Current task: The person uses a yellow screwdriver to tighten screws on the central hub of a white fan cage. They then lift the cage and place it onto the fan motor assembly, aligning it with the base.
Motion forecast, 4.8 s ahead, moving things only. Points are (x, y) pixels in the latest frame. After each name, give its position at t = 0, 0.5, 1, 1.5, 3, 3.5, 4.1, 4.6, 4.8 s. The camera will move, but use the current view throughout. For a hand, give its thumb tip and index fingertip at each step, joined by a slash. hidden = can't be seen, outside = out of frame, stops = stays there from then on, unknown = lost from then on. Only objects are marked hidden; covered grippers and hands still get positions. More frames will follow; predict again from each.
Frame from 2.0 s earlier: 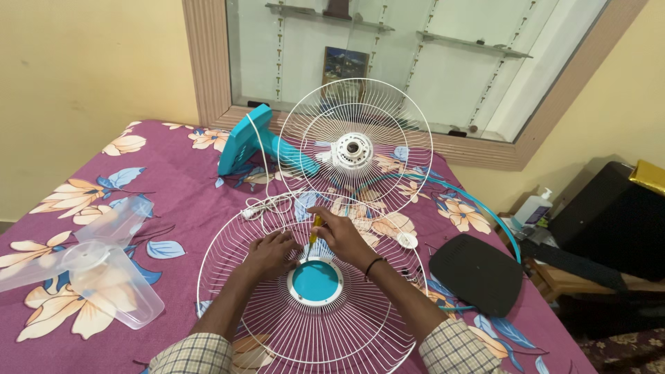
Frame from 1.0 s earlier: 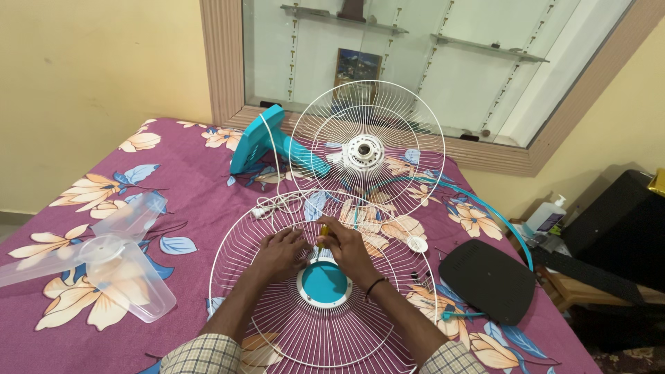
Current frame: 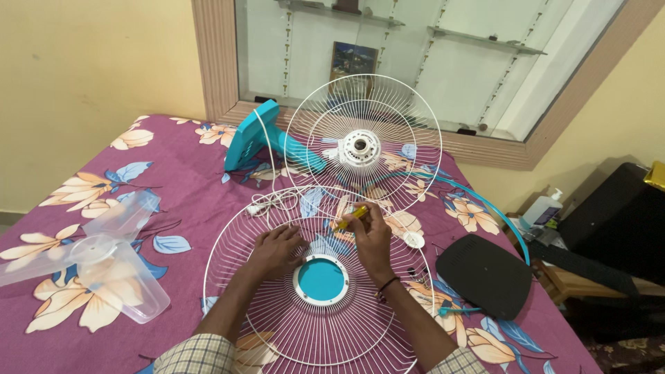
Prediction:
yellow-handled screwdriver: (351, 217) (335, 236) (330, 238) (326, 239) (318, 234) (324, 233) (334, 231) (328, 236) (328, 236)
right hand: (348, 215)/(353, 207) (338, 231)/(335, 212) (335, 235)/(329, 214) (331, 237)/(320, 214) (320, 229)/(313, 214) (316, 231)/(329, 226) (331, 230)/(334, 215) (334, 233)/(328, 208) (335, 234)/(328, 211)

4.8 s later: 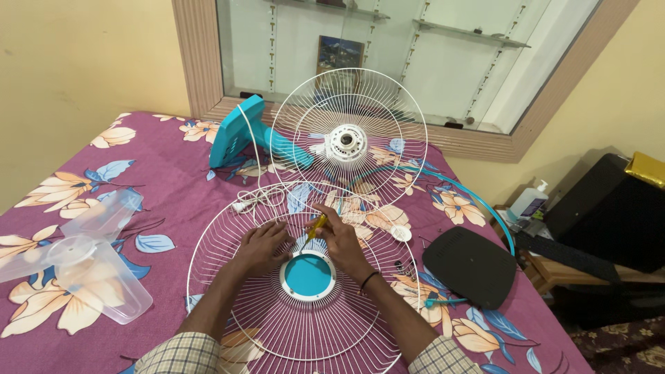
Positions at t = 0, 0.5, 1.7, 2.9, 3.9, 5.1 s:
right hand: (320, 228)/(313, 205) (319, 229)/(311, 206) (302, 237)/(294, 216) (320, 221)/(327, 217) (318, 233)/(316, 216) (303, 222)/(307, 212)

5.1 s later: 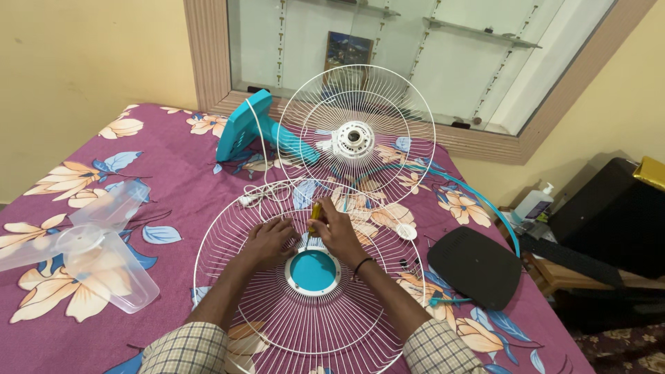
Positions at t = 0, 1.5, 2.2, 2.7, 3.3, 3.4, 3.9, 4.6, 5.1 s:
yellow-handled screwdriver: (314, 220) (322, 227) (319, 229) (311, 226) (309, 221) (311, 220) (319, 220) (331, 215) (325, 225)
right hand: (308, 218)/(313, 209) (327, 226)/(320, 203) (323, 230)/(312, 207) (315, 230)/(300, 210) (304, 226)/(304, 211) (304, 225)/(307, 206) (310, 216)/(322, 210) (325, 216)/(331, 200) (325, 228)/(320, 202)

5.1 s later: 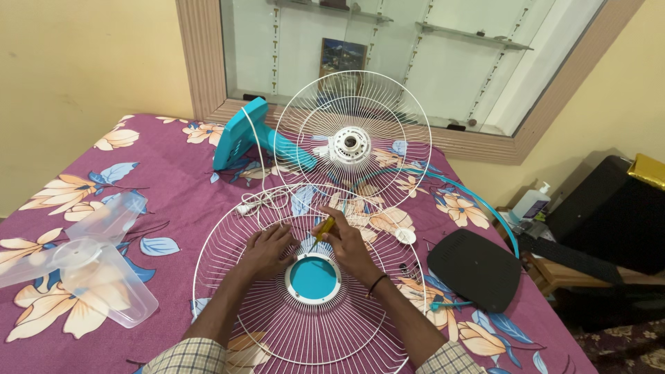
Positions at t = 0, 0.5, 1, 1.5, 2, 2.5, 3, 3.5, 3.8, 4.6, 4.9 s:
yellow-handled screwdriver: (323, 232) (320, 234) (321, 232) (319, 234) (319, 233) (307, 232) (306, 229) (306, 229) (308, 229) (318, 229) (326, 223)
right hand: (324, 234)/(318, 208) (323, 237)/(315, 211) (324, 235)/(316, 209) (321, 237)/(313, 212) (320, 236)/(313, 212) (308, 237)/(297, 218) (306, 232)/(299, 215) (301, 234)/(301, 215) (301, 235)/(304, 215) (307, 232)/(318, 220) (321, 224)/(327, 207)

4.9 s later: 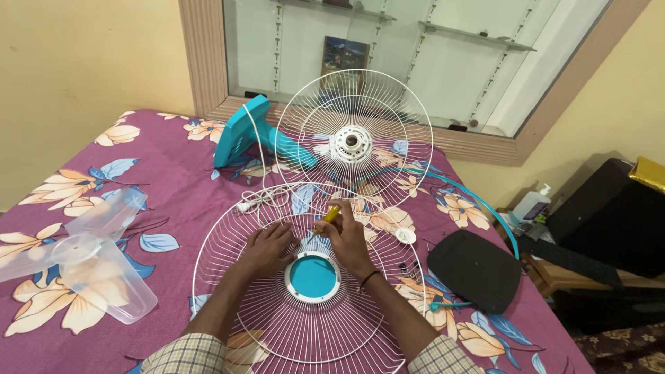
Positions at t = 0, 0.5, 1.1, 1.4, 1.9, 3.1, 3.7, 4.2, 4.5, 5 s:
yellow-handled screwdriver: (325, 221) (321, 229) (316, 230) (311, 229) (308, 227) (309, 228) (310, 230) (312, 229) (315, 228) (323, 231)
right hand: (320, 222)/(327, 205) (321, 230)/(322, 203) (317, 232)/(312, 218) (312, 233)/(306, 218) (308, 232)/(306, 217) (302, 231)/(311, 218) (302, 232)/(313, 221) (302, 232)/(316, 216) (303, 232)/(316, 217) (318, 232)/(318, 222)

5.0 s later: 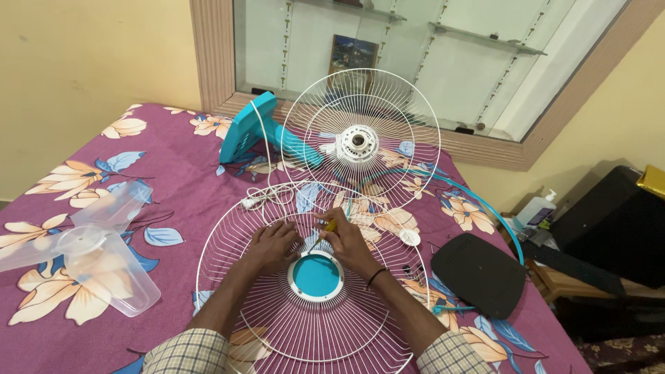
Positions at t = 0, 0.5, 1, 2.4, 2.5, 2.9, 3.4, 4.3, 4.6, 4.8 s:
yellow-handled screwdriver: (327, 230) (318, 230) (319, 230) (312, 229) (313, 229) (313, 229) stops
right hand: (323, 231)/(323, 220) (317, 232)/(318, 227) (312, 231)/(319, 222) (307, 236)/(310, 226) (307, 237)/(309, 226) (307, 237)/(309, 224) (311, 229)/(319, 220) (318, 229)/(319, 214) stops

